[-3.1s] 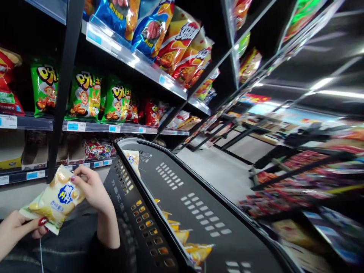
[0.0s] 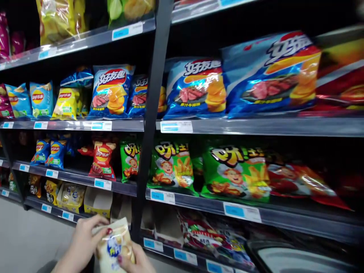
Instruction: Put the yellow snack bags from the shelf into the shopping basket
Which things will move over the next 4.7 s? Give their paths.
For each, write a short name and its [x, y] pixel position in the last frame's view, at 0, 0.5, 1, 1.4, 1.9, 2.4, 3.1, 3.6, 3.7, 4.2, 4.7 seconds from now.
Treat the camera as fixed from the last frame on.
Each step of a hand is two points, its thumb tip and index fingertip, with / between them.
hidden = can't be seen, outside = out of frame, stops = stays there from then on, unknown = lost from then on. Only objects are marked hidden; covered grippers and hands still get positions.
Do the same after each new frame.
pale yellow snack bag: [114, 249] [134, 238] [121, 236] [114, 242] [118, 246] [129, 247] [118, 240] [124, 250] [127, 248] [129, 243] [127, 249]
left hand: [108, 227]/[112, 227] [128, 221]/[129, 220] [115, 221]/[116, 222] [110, 220]/[110, 226] [113, 224]/[113, 231] [127, 243]/[129, 244] [113, 230]/[124, 234] [118, 236]/[126, 243] [124, 243]/[125, 242] [128, 251]/[124, 238] [123, 258]/[117, 232]
right hand: [119, 253]/[112, 238] [140, 231]/[134, 232] [126, 244]/[124, 255] [122, 250]/outside [123, 249]/[122, 259] [133, 244]/[131, 249] [134, 250]/[133, 248] [132, 248]/[130, 253] [134, 247]/[133, 255] [134, 251]/[133, 245] [136, 264]/[132, 252]

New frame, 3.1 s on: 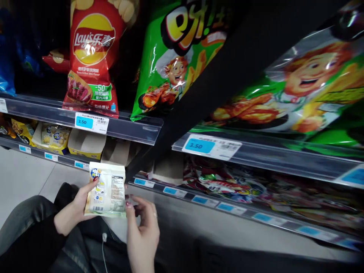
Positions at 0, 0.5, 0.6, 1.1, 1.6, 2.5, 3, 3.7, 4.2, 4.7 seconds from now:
pale yellow snack bag: [106, 190] [112, 202] [118, 199] [122, 200] [121, 258] [109, 238] [130, 266] [143, 271] outside outside
left hand: [100, 180]/[114, 182] [107, 188]/[116, 190] [113, 195]/[115, 189] [118, 211]/[114, 192] outside/[102, 208] [99, 258]/[99, 188] [117, 253]/[120, 208] outside/[128, 227] outside outside
right hand: [126, 203]/[125, 198] [124, 203]/[120, 203] [127, 201]/[124, 204] [128, 217]/[128, 203] outside/[133, 268] outside outside/[150, 258] outside/[156, 270] unknown

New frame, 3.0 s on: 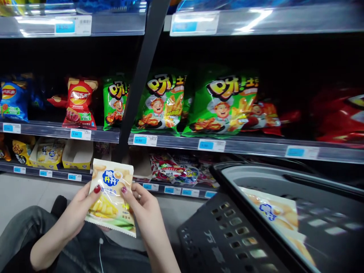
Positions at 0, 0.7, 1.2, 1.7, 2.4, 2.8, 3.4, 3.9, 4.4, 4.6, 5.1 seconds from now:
pale yellow snack bag: [111, 196] [116, 192] [135, 212] [129, 205] [130, 187] [127, 188] [123, 188] [121, 189] stops
pale yellow snack bag: hidden hidden hidden hidden [45, 153] [45, 153] [48, 150] [65, 201] [71, 212] [68, 212] [68, 222]
left hand: [104, 187]/[106, 179] [103, 196]/[109, 180] [129, 242]/[142, 212] [128, 251]/[126, 198] [70, 155]/[69, 153] unknown
right hand: [120, 187]/[121, 192] [127, 194]/[122, 191] unknown

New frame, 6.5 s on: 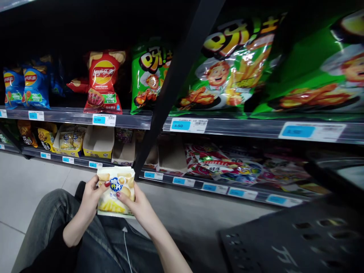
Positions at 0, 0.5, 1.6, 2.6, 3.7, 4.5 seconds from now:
pale yellow snack bag: [116, 192] [115, 194] [142, 217] [153, 196] [115, 191] [133, 181]
left hand: [110, 181]/[110, 176] [109, 181]/[109, 177] [102, 176]/[107, 176] [105, 179]/[112, 179] [109, 180]/[98, 162] [76, 139]/[73, 137]
right hand: [117, 191]/[118, 179] [116, 192]/[117, 181] [147, 197]/[140, 185] [156, 188]/[151, 179] [114, 195]/[118, 187] [132, 185]/[133, 180]

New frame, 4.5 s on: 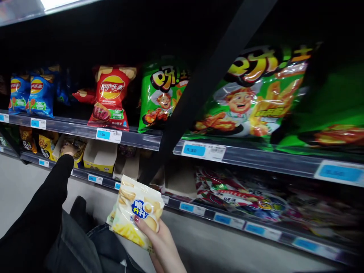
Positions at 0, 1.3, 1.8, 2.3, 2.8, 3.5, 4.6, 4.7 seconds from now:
pale yellow snack bag: hidden hidden [163, 212] [167, 212] [156, 199] [146, 213] stops
pale yellow snack bag: [136, 213] [161, 204] [151, 187] [157, 186] [148, 185] [152, 184] [155, 183] [155, 183]
pale yellow snack bag: [71, 146] [151, 232] [145, 231] [148, 232] [138, 231] [98, 208] [90, 206] [89, 202]
left hand: [76, 148]/[73, 145] [129, 235]/[126, 212] [131, 250]/[125, 250] [132, 246]/[128, 244] [123, 222]/[128, 212] [112, 210]/[107, 221] [106, 207]/[100, 218] [104, 200]/[101, 209]
right hand: [134, 214]/[135, 206] [151, 210]/[144, 200] [153, 207]/[145, 199] [158, 208]/[151, 200] [152, 207]/[144, 201] [155, 205]/[147, 202] stops

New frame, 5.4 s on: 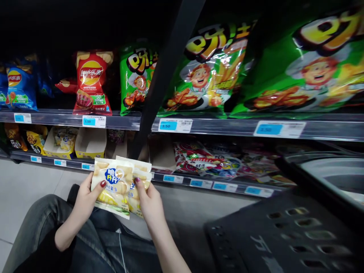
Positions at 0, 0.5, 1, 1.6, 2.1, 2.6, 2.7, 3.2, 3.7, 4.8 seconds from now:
pale yellow snack bag: [138, 187] [129, 188] [136, 169] hidden hidden hidden hidden hidden hidden hidden
pale yellow snack bag: [111, 187] [65, 182] [119, 194] [124, 191] [134, 188] [131, 187] [131, 186] [143, 180] [132, 185] [129, 185]
pale yellow snack bag: hidden hidden [63, 139] [63, 139] [60, 140] [57, 141] [60, 150] [124, 226] [68, 213] [66, 198]
left hand: [105, 180]/[103, 171] [79, 185]/[78, 194] [110, 183]/[110, 183] [109, 184]/[106, 178] unknown
right hand: [137, 177]/[133, 179] [135, 177]/[130, 180] [132, 179]/[130, 183] [117, 189]/[119, 180] [128, 181]/[132, 176] [128, 182]/[129, 176] [128, 181]/[128, 176] [135, 182]/[133, 173] [128, 181]/[129, 174] [125, 182]/[126, 174]

